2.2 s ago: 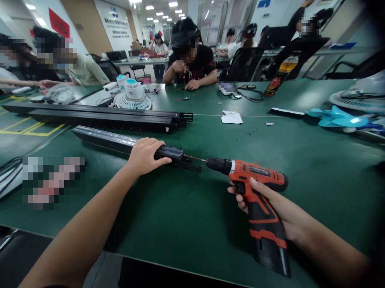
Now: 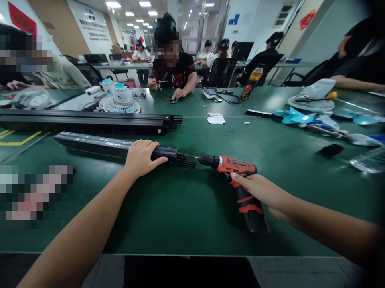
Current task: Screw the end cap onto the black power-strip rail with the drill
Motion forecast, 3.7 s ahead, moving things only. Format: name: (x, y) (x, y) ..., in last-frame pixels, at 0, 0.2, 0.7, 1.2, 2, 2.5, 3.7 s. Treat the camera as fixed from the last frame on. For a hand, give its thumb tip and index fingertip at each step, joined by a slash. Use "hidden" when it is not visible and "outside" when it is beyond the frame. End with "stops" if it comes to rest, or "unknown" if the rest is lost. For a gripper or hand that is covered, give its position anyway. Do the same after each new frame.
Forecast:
orange and black cordless drill: (241, 181) (241, 181) (241, 181) (243, 182) (247, 181) (246, 185) (250, 198)
left hand: (167, 157)/(159, 147) (166, 157)/(159, 147) (169, 160)/(162, 143) (173, 163)/(166, 145) (170, 162)/(165, 145) (171, 162)/(166, 145) (171, 166)/(165, 156)
right hand: (231, 175)/(238, 187) (229, 175)/(238, 186) (230, 178)/(235, 186) (229, 178)/(236, 184) (241, 176)/(231, 178) (236, 181)/(230, 180) (241, 191)/(229, 193)

